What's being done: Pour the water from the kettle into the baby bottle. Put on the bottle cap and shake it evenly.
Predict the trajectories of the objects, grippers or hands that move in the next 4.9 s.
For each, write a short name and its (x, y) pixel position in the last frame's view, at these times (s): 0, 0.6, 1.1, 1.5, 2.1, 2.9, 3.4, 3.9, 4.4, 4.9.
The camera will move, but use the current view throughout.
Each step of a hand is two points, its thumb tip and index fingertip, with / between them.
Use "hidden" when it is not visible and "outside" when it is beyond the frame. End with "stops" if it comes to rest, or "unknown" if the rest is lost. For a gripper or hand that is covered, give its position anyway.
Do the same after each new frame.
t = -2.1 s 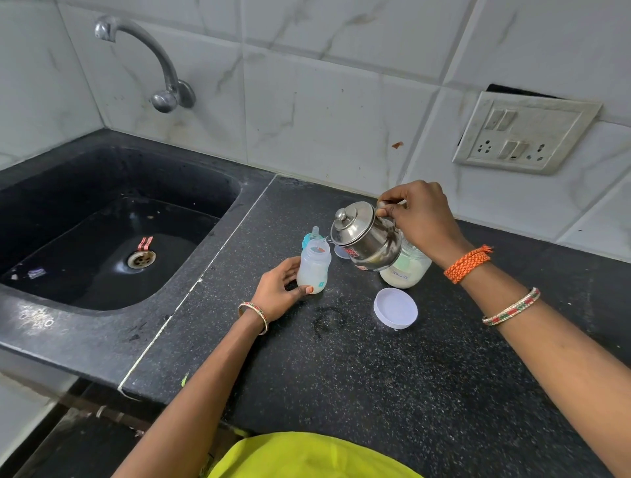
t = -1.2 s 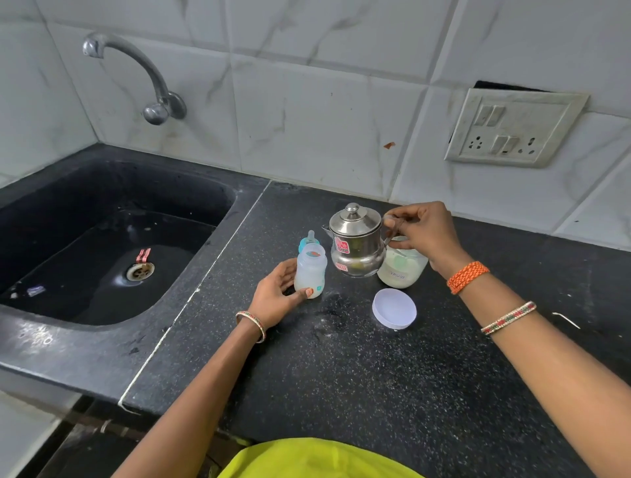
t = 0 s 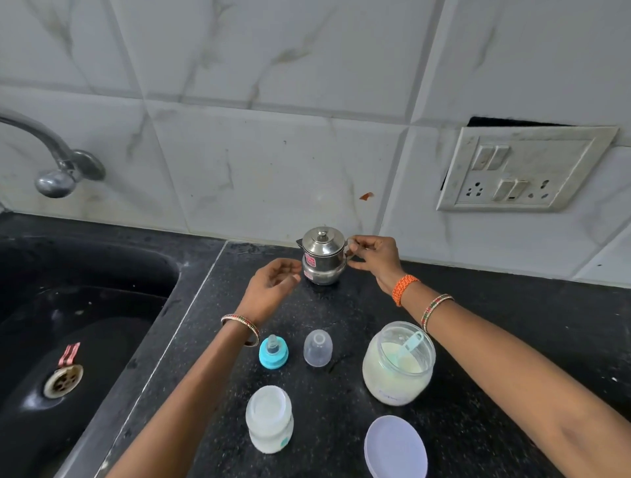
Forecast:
patterned baby bottle: (269, 420) (269, 420) (269, 420) (269, 420) (269, 429) (265, 428) (259, 431) (261, 430) (269, 458) (274, 442)
blue nipple ring: (273, 352) (273, 352) (269, 357) (271, 345) (260, 418) (258, 425) (266, 407) (268, 403) (263, 390) (276, 381)
left hand: (299, 277)/(303, 265) (274, 289)/(280, 275) (238, 377)/(244, 351) (238, 430)/(237, 394) (280, 447)/(259, 403) (280, 450)/(264, 408) (277, 449)/(262, 408) (279, 448)/(261, 398) outside/(292, 411) outside/(297, 400)
right hand: (351, 247)/(348, 243) (357, 250)/(360, 233) (269, 352)/(269, 333) (275, 328)/(281, 324) (266, 394)/(275, 388) (256, 424)/(291, 439) (242, 424)/(286, 368) (243, 419)/(279, 391) (257, 425)/(231, 377) (263, 398)/(256, 372)

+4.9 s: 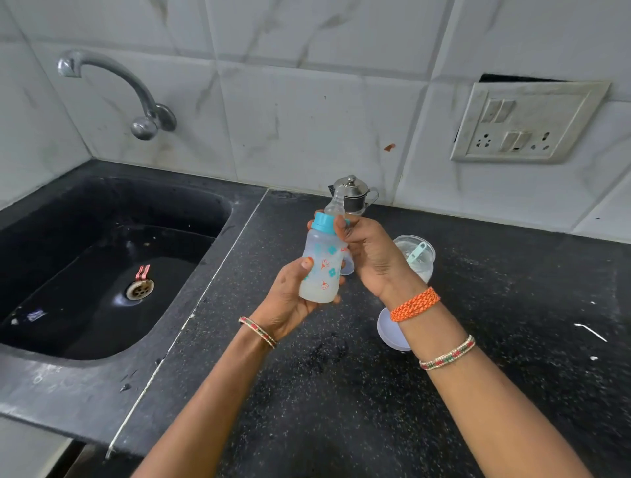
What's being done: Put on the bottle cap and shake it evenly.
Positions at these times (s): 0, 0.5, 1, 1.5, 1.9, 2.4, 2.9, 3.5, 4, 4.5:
patterned baby bottle: (321, 267) (316, 276) (292, 286) (293, 287) (290, 288) (288, 288) (284, 289) (295, 283) (348, 187) (323, 233)
blue nipple ring: (326, 221) (317, 241) (292, 263) (293, 263) (287, 269) (289, 268) (291, 263) (296, 255) (392, 176) (346, 199)
clear dome bottle cap: (347, 263) (347, 263) (339, 258) (320, 237) (291, 245) (287, 254) (284, 250) (296, 242) (410, 176) (356, 181)
left hand: (318, 260)/(335, 253) (329, 277)/(315, 260) (309, 294)/(282, 271) (311, 293)/(282, 270) (310, 294)/(283, 269) (306, 294)/(283, 268) (307, 293)/(286, 268) (283, 302)/(287, 272) (268, 233)/(284, 217) (310, 218)/(321, 211)
right hand: (321, 219)/(311, 223) (327, 239)/(330, 232) (338, 258)/(343, 235) (308, 241)/(330, 223) (285, 254)/(299, 232) (293, 254)/(295, 249) (283, 255)/(289, 248) (285, 279)/(301, 227) (364, 190)/(401, 169) (320, 234)/(370, 167)

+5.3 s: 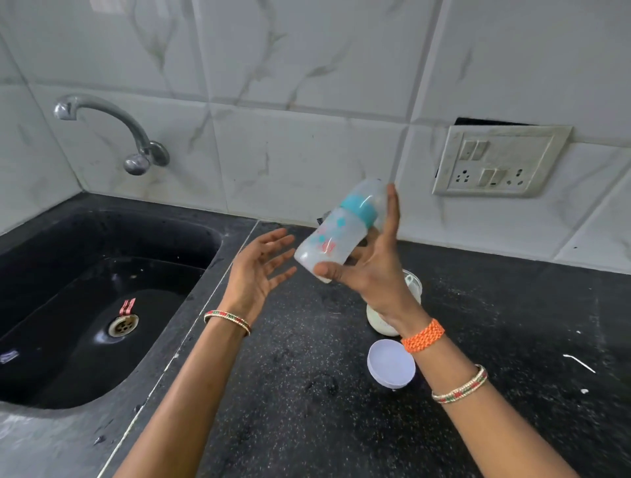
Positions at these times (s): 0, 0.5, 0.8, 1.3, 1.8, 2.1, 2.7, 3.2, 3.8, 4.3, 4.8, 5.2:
patterned baby bottle: (328, 243) (337, 232) (326, 244) (329, 239) (389, 192) (342, 218) (367, 175) (388, 185) (334, 248) (358, 222) (384, 225) (313, 258)
blue nipple ring: (359, 210) (378, 208) (360, 212) (363, 211) (436, 189) (388, 193) (408, 159) (431, 193) (357, 215) (398, 220) (430, 234) (344, 230)
clear dome bottle cap: (371, 195) (395, 202) (377, 202) (379, 201) (451, 192) (411, 187) (430, 156) (446, 199) (369, 199) (415, 222) (450, 242) (358, 219)
left hand: (276, 246)/(287, 233) (290, 234)/(305, 226) (285, 247)/(302, 240) (285, 236)/(305, 232) (274, 253)/(286, 240) (286, 251)/(297, 239) (281, 239)/(290, 228) (284, 252)/(293, 242) (313, 259)/(325, 261) (297, 261)/(293, 245) (289, 268)/(292, 257) (294, 265)/(299, 259)
right hand: (320, 260)/(392, 182) (340, 229)/(392, 198) (331, 236)/(393, 185) (326, 232)/(382, 190) (407, 190)/(438, 180) (348, 209)/(429, 173) (377, 171)/(427, 146) (392, 186)/(433, 186) (342, 237)/(385, 183) (359, 214)/(367, 213) (378, 218)/(387, 214) (318, 236)/(326, 230)

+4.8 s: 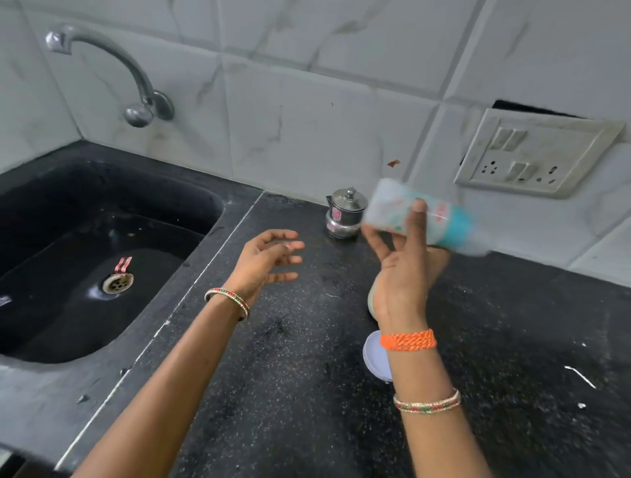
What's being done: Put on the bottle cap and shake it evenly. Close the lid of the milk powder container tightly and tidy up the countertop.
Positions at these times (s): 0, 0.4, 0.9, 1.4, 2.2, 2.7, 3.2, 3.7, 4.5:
patterned baby bottle: (404, 212) (321, 239) (318, 239) (324, 247) (375, 189) (296, 256) (302, 275) (312, 283) (311, 292)
blue nipple ring: (456, 228) (358, 212) (356, 215) (357, 219) (420, 215) (318, 222) (330, 245) (315, 255) (315, 270)
clear dome bottle cap: (477, 239) (375, 202) (374, 206) (372, 204) (436, 225) (328, 206) (344, 232) (318, 241) (318, 256)
left hand: (294, 245)/(298, 234) (299, 243)/(305, 237) (298, 245)/(303, 238) (291, 231)/(305, 236) (283, 232)/(300, 236) (266, 252)/(278, 256) (271, 269)/(284, 270) (273, 280)/(284, 278) (327, 318)/(337, 317)
right hand: (400, 203)/(409, 199) (329, 216)/(338, 210) (330, 219)/(343, 215) (328, 235)/(343, 218) (388, 188)/(417, 201) (297, 235)/(336, 191) (313, 253)/(349, 222) (313, 267)/(317, 231) (364, 382)/(393, 333)

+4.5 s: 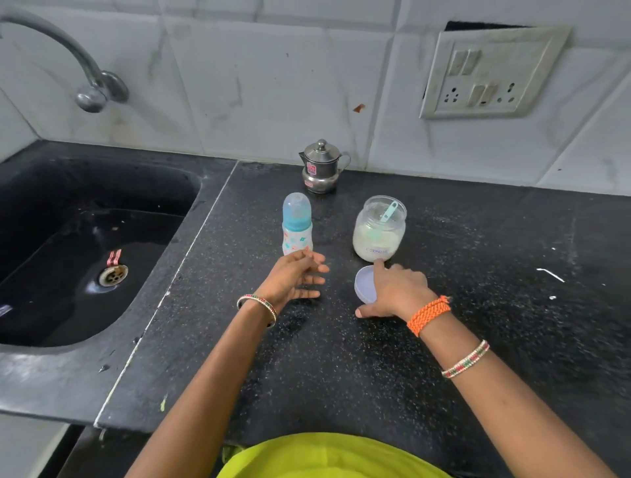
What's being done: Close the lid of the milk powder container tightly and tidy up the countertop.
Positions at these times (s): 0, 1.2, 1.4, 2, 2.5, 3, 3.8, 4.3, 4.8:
clear milk powder jar: (379, 229) (374, 226) (372, 228) (372, 231) (368, 233) (371, 232) (376, 170) (371, 173) (371, 173)
round lavender jar lid: (368, 284) (381, 191) (372, 194) (366, 199) (369, 204) (377, 206) (383, 146) (376, 150) (376, 150)
left hand: (316, 261)/(324, 259) (391, 238)/(363, 199) (386, 235)/(362, 200) (386, 235)/(358, 201) (386, 238)/(359, 202) (362, 262)/(351, 222) (344, 196)/(347, 179) (338, 185)/(342, 166) (244, 226)/(254, 213)
right hand: (358, 311)/(379, 266) (371, 216)/(375, 176) (367, 215)/(358, 188) (365, 224)/(353, 191) (366, 228)/(359, 197) (375, 233)/(394, 208) (367, 183)/(384, 164) (379, 193)/(413, 173) (293, 259)/(305, 221)

